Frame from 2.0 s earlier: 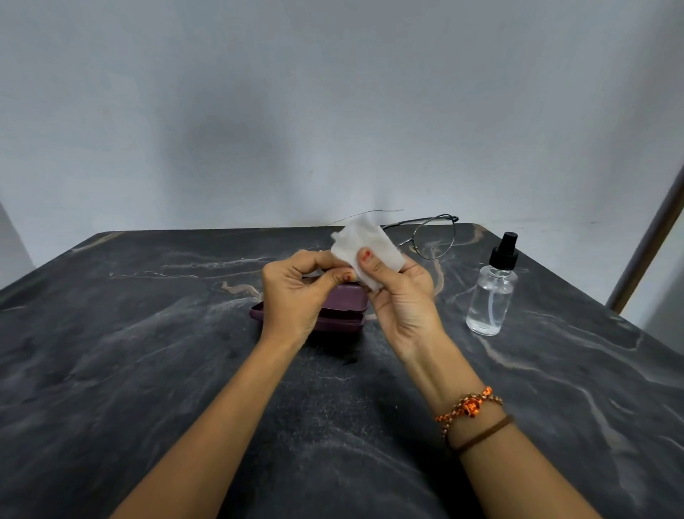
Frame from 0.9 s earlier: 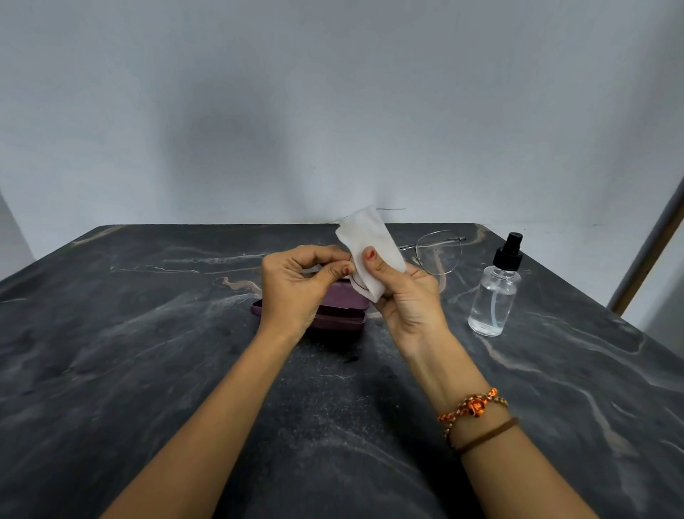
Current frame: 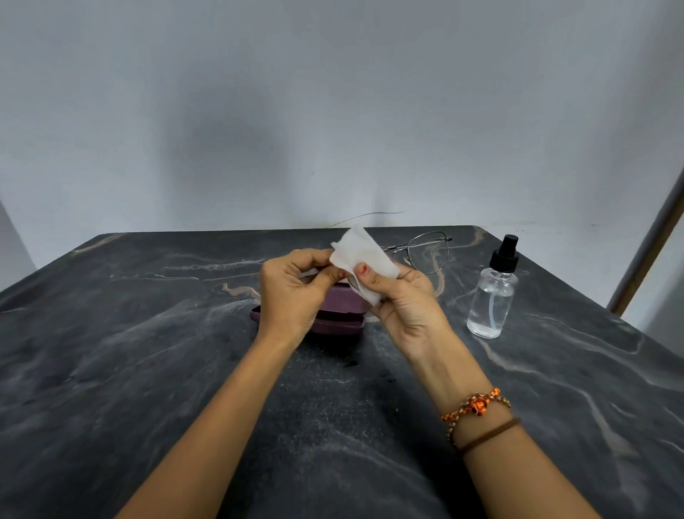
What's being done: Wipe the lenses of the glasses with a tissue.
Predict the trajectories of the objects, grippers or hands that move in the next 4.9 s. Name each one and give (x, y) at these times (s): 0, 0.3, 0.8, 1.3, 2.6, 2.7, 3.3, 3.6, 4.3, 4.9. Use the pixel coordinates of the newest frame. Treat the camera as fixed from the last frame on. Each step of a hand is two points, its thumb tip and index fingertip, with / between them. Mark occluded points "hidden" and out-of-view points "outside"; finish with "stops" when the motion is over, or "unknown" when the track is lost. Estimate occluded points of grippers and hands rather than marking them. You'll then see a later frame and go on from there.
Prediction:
metal-framed glasses: (400, 251) (396, 238) (397, 234) (383, 236) (360, 251) (361, 252) (360, 256) (361, 257) (361, 258) (354, 252)
white tissue: (362, 258) (369, 256) (372, 253) (367, 264) (414, 318) (413, 318) (416, 329) stops
left hand: (346, 265)/(344, 245) (347, 262)/(344, 248) (337, 259)/(338, 253) (336, 257)/(339, 251) (310, 251)/(309, 242) (311, 250)/(310, 242) (309, 250)/(308, 243) (311, 252)/(312, 245) (308, 250)/(308, 231) (297, 245)/(292, 222)
right hand: (352, 269)/(354, 256) (359, 264)/(353, 249) (367, 254)/(357, 250) (363, 281)/(358, 246) (405, 291)/(415, 288) (404, 296)/(416, 286) (417, 263)/(401, 264) (429, 240)/(414, 232) (417, 245)/(415, 238) (412, 240)/(410, 231)

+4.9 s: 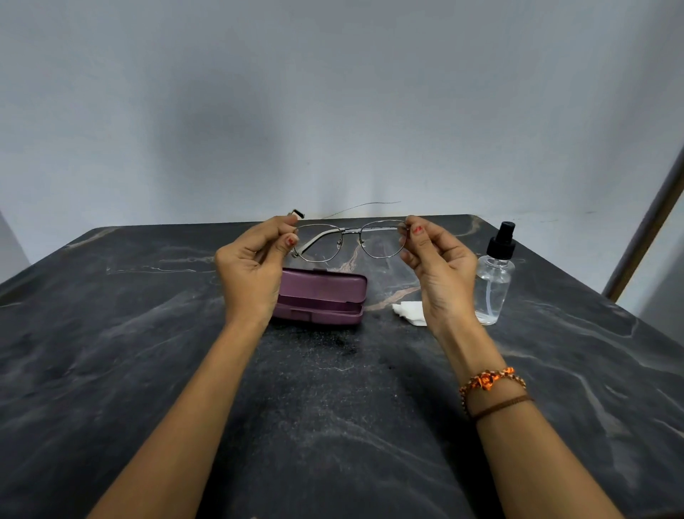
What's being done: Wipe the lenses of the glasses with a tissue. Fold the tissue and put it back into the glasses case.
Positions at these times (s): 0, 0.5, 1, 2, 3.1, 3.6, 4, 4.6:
metal-framed glasses: (352, 238) (351, 236) (343, 239) (197, 338) (190, 355) stops
left hand: (294, 234)/(288, 211) (296, 228)/(289, 217) (289, 224)/(291, 221) (147, 328)/(146, 325) (138, 307)/(143, 297) (281, 297)/(270, 307) (405, 315)/(398, 311) (393, 322)/(397, 310)
right hand: (409, 227)/(407, 219) (408, 229)/(406, 220) (399, 234)/(399, 226) (259, 318)/(252, 327) (257, 324)/(256, 319) (357, 270)/(352, 247) (418, 298)/(414, 296) (425, 287)/(419, 292)

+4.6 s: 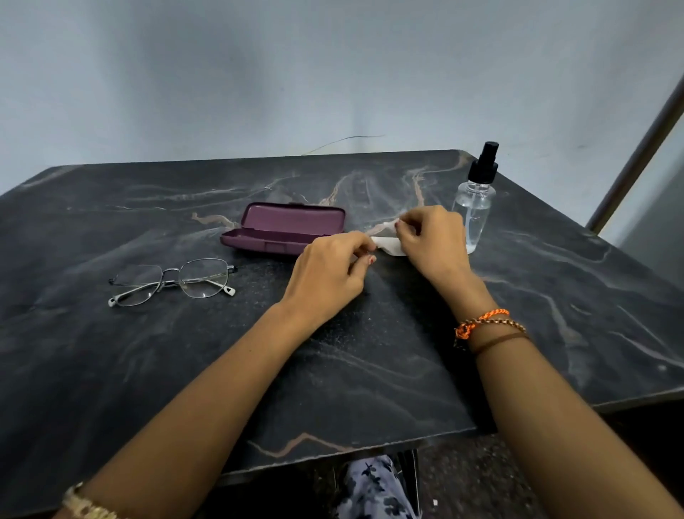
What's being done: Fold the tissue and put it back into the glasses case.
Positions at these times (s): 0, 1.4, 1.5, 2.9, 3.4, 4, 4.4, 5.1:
white tissue: (388, 240) (300, 179) (286, 176) (271, 220) (278, 231) (281, 238) (283, 243) (287, 244)
left hand: (369, 251)/(373, 239) (251, 172)/(250, 170) (237, 163)/(230, 157) (236, 223)/(250, 205) (236, 235)/(251, 219) (243, 239)/(257, 230) (243, 241)/(258, 242) (264, 253)/(255, 248)
right hand: (403, 217)/(398, 224) (359, 157)/(364, 145) (349, 171)/(363, 142) (322, 217)/(314, 214) (332, 226)/(329, 235) (339, 241)/(336, 236) (341, 246)/(332, 241) (344, 240)/(342, 239)

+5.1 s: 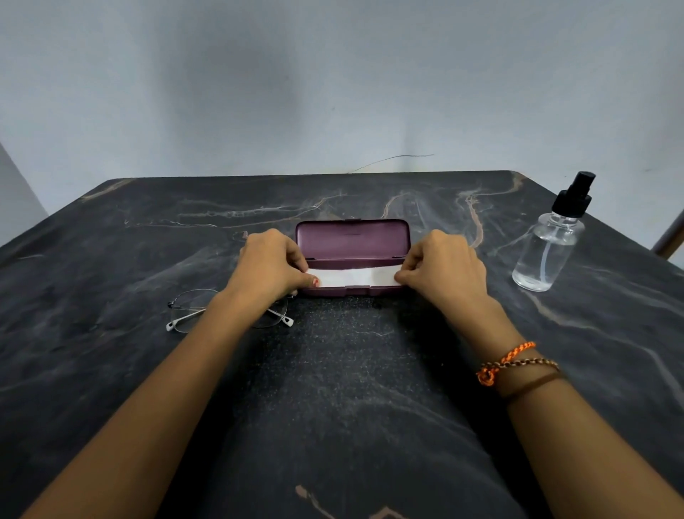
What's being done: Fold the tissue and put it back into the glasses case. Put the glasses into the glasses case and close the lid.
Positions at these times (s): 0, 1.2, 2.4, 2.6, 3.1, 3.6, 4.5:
metal-framed glasses: (208, 310) (208, 310) (219, 315) (239, 275) (354, 231) (360, 249) (360, 268)
left hand: (320, 279)/(311, 274) (269, 218)/(279, 219) (176, 284)/(175, 303) (189, 253)/(189, 272) (303, 214)/(302, 227) (312, 238)/(309, 255) (332, 266)/(313, 265)
right hand: (403, 269)/(401, 267) (389, 231)/(376, 218) (297, 285)/(290, 292) (320, 250)/(311, 260) (407, 226)/(400, 229) (412, 236)/(405, 242) (411, 253)/(404, 252)

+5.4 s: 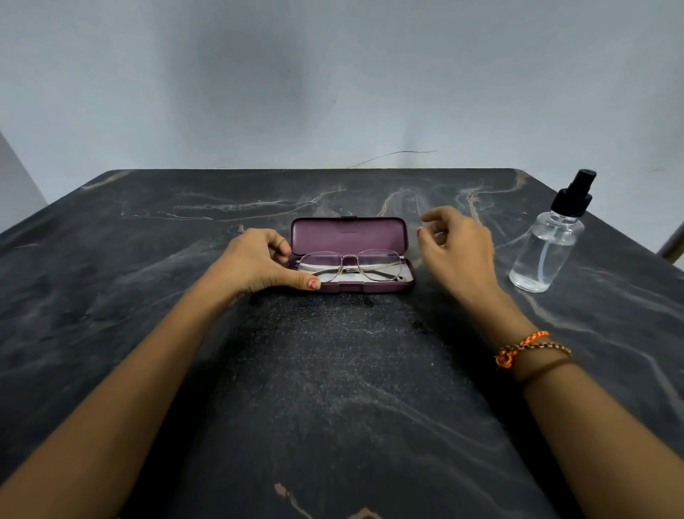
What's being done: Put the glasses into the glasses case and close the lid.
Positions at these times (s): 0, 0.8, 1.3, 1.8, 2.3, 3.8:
purple glasses case: (351, 255) (350, 255) (349, 256) (350, 269) stops
left hand: (320, 283)/(291, 259) (321, 291)/(305, 229) (314, 291)/(310, 233) (316, 291)/(318, 246) (317, 289)/(321, 245) (321, 297)/(327, 238)
right hand: (424, 223)/(424, 211) (384, 296)/(401, 206) (386, 287)/(393, 221) (383, 293)/(374, 248) (384, 293)/(376, 250) (370, 293)/(369, 226)

